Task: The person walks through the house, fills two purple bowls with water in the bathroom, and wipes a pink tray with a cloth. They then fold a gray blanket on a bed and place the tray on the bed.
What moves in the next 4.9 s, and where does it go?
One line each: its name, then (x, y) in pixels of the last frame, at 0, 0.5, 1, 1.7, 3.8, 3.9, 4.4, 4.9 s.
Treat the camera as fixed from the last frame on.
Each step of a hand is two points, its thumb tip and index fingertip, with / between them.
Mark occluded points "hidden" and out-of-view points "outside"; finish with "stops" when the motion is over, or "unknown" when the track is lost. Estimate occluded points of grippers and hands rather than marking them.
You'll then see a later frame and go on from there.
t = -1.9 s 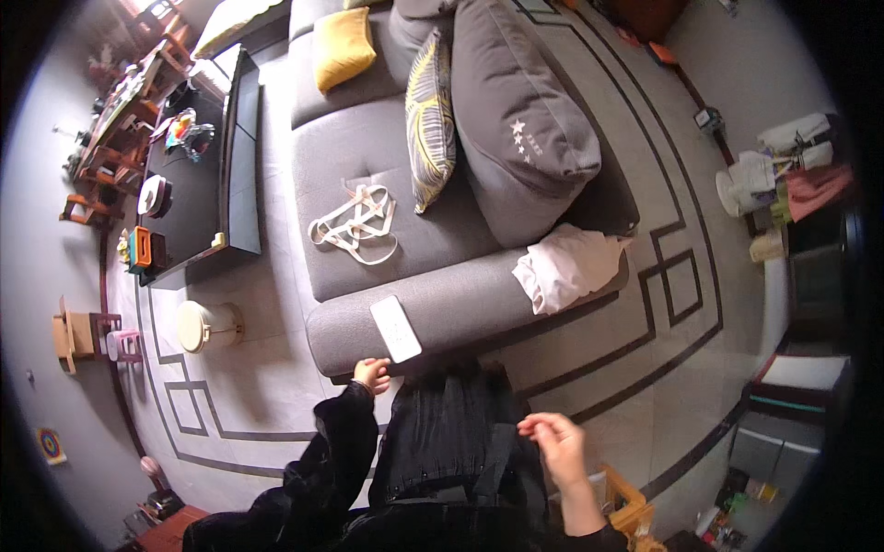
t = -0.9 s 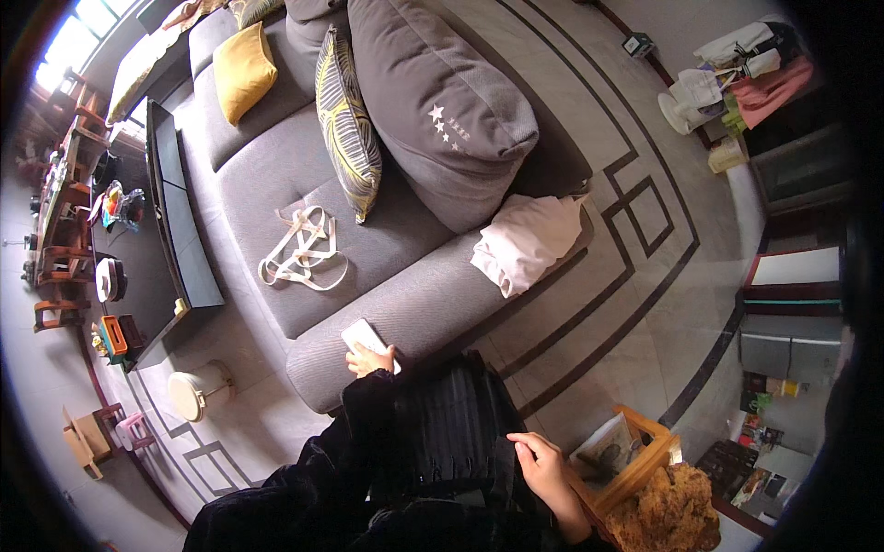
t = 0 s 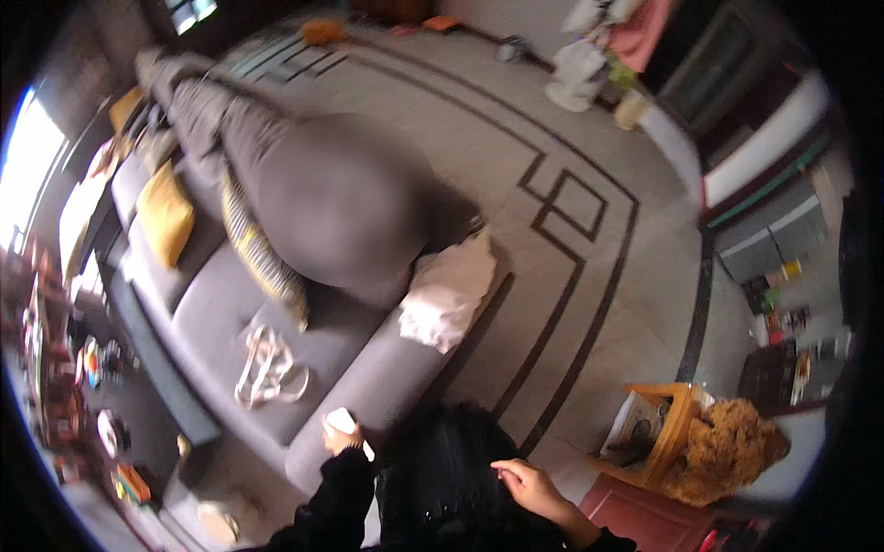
left hand: (359, 428)/(322, 419) (397, 362)/(382, 355) (529, 286)/(525, 289) (623, 201)/(626, 206) (678, 161)/(676, 163) (676, 156)/(674, 157) (668, 122)/(667, 124) (652, 104)/(650, 108)
right hand: (503, 474)/(497, 467) (542, 402)/(536, 396) (607, 317)/(598, 296) (662, 194)/(659, 195) (696, 128)/(690, 129) (691, 120)/(685, 122) (687, 102)/(683, 103) (696, 83)/(694, 82)

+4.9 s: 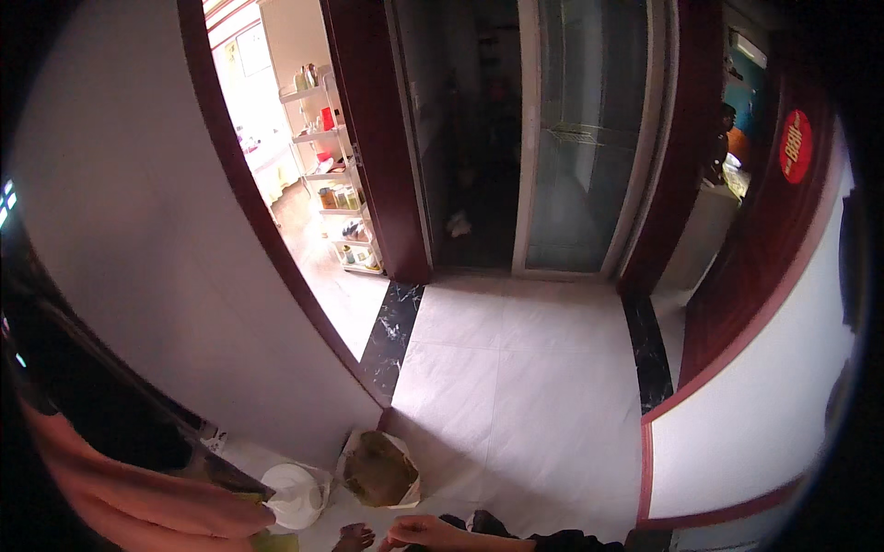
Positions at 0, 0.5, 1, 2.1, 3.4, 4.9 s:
left hand: (361, 526)/(365, 528) (410, 424)/(408, 434) (408, 318)/(408, 323) (345, 263)/(348, 264) (257, 269)/(259, 271) (190, 239)/(192, 240)
right hand: (391, 537)/(382, 532) (484, 313)/(478, 315) (515, 197)/(512, 200) (415, 108)/(417, 103) (346, 232)/(346, 234) (214, 201)/(212, 207)

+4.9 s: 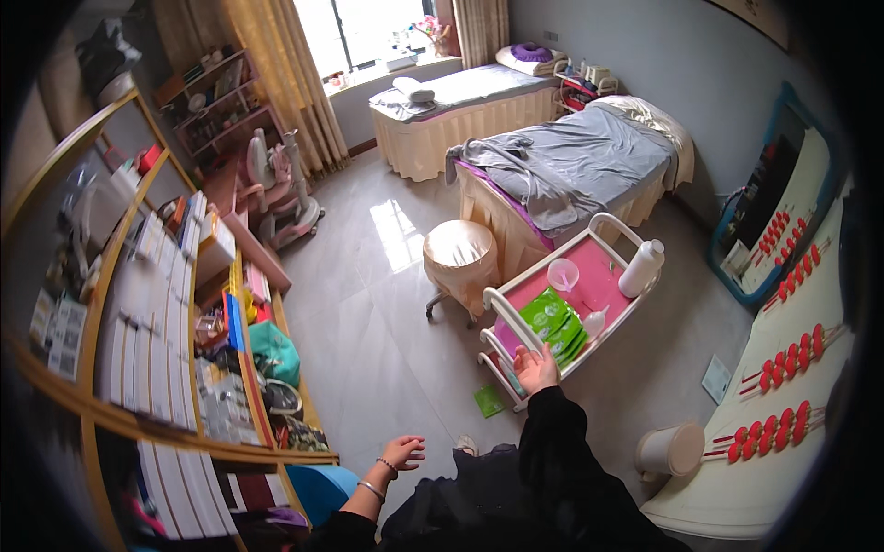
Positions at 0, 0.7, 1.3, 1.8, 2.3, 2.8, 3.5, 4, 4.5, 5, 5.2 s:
white trolley with pink trays: (569, 306) (589, 316) (592, 324) (592, 324) (592, 324) (592, 324) (592, 324) (592, 324) hidden hidden hidden
purple plastic bowl: hidden hidden hidden hidden hidden (539, 283) (467, 396) (525, 513) outside hidden hidden
purple plastic bowl: (508, 338) (508, 338) hidden hidden hidden (497, 327) (394, 469) outside hidden hidden hidden
small white cloth: hidden hidden hidden hidden hidden (517, 281) (461, 389) (514, 504) outside hidden hidden
left hand: (415, 441)/(420, 439) (422, 334)/(427, 335) (510, 296)/(510, 295) (548, 292)/(549, 291) (545, 286)/(548, 286) (502, 268)/(511, 268) (460, 353)/(481, 360) (535, 473)/(554, 482) outside unknown
right hand: (546, 346)/(529, 347) (597, 380)/(580, 379) (493, 379)/(491, 378) (478, 361)/(480, 359) (476, 337)/(478, 338) (470, 338)/(474, 342) (357, 455)/(365, 477) outside outside unknown

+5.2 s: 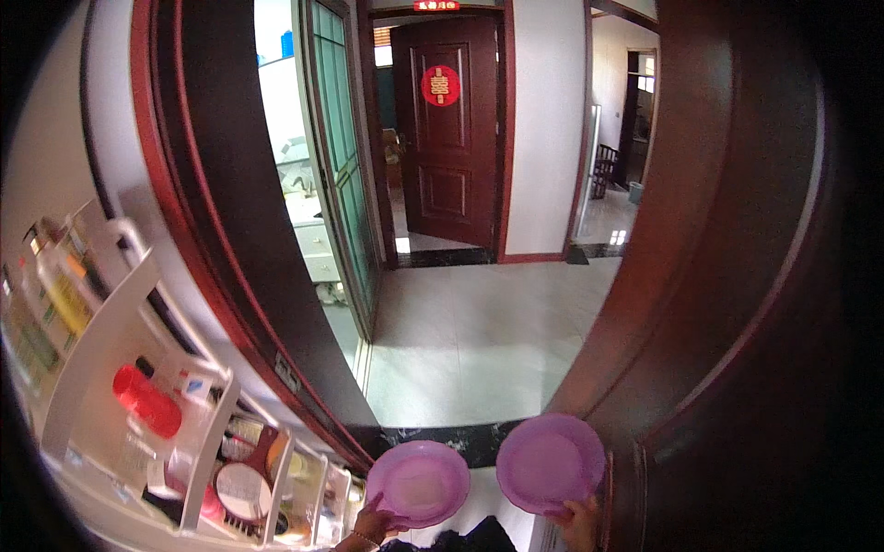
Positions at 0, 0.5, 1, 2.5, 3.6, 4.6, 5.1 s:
purple plastic bowl: (417, 484) (389, 359) (339, 307) (243, 240) (277, 217) (281, 224) (272, 206)
purple plastic bowl: (550, 464) (493, 322) (397, 268) (308, 211) (298, 218) hidden hidden
small white cloth: (421, 491) (394, 363) (341, 309) (247, 239) (279, 216) (280, 236) (297, 218)
left hand: (389, 516)/(380, 495) (382, 385)/(368, 377) (344, 323)/(336, 328) (239, 245)/(233, 250) (264, 221)/(266, 223) (270, 229)/(272, 226) (262, 216)/(263, 203)
right hand: (573, 505)/(567, 498) (518, 339)/(521, 328) (420, 267)/(420, 264) (312, 214)/(318, 211) (291, 223)/(298, 222) (279, 237)/(282, 234) (298, 215)/(300, 216)

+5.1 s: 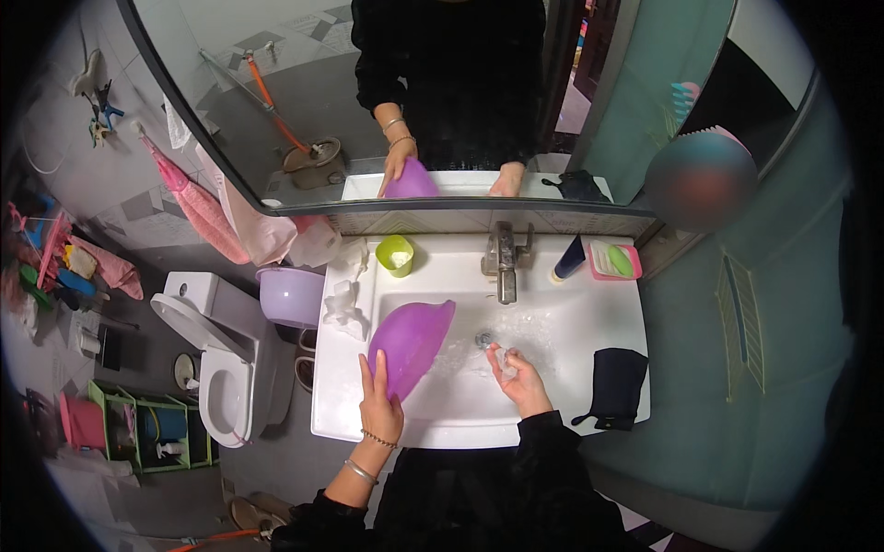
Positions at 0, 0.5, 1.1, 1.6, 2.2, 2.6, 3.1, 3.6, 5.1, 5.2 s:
purple plastic bowl: (412, 348) (382, 359) (341, 378) (326, 415) (520, 394) (574, 460) (510, 493) hidden hidden hidden
small white cloth: (506, 363) hidden hidden hidden hidden hidden hidden hidden (447, 496) (450, 495)
white vanity cabinet door: hidden hidden hidden hidden hidden hidden (399, 470) (392, 475) (425, 486) (425, 486)
left hand: (385, 394)/(377, 353) (361, 407)/(343, 372) (332, 428)/(303, 401) (326, 459)/(308, 440) (439, 465)/(442, 455) (477, 451)/(475, 432) (428, 516)/(429, 507) (407, 529)/(417, 518) (439, 498)/(448, 481) (443, 501)/(452, 488)
right hand: (506, 353)/(505, 346) (502, 340)/(496, 328) (483, 324)/(478, 339) (358, 287)/(376, 267) (540, 430)/(532, 423) (584, 497)/(587, 478) (527, 513)/(521, 511) (462, 459)/(469, 455) (442, 506)/(456, 482) (442, 503)/(454, 483)

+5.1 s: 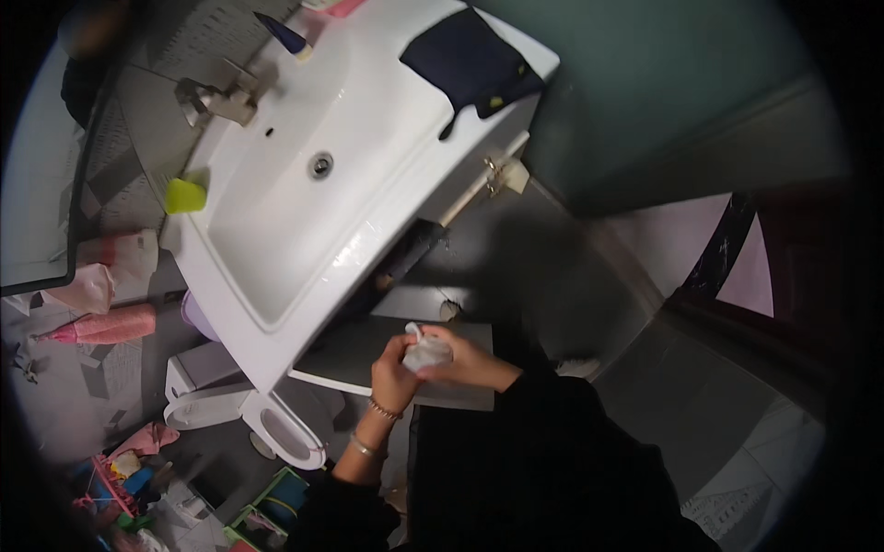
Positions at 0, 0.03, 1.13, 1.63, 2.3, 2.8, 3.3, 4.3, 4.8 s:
small white cloth: (425, 352) (433, 348) hidden hidden (456, 259) (624, 353) (713, 413) (783, 260) hidden
white vanity cabinet door: (387, 362) (387, 362) (387, 349) (389, 345) (405, 336) (416, 315) (458, 209) hidden hidden
left hand: (419, 361)/(407, 336) (434, 360)/(424, 338) (397, 392)/(403, 378) (394, 389)/(400, 379) (396, 378)/(397, 367) (428, 352)/(430, 328) (472, 257)/(464, 235) unknown
right hand: (427, 368)/(425, 328) (429, 365)/(430, 330) (422, 231)/(427, 221) (420, 239)/(431, 230) (467, 251)/(465, 246) (623, 357)/(617, 356) (716, 419)/(714, 415) (784, 263)/(778, 268) (807, 311)/(804, 312)

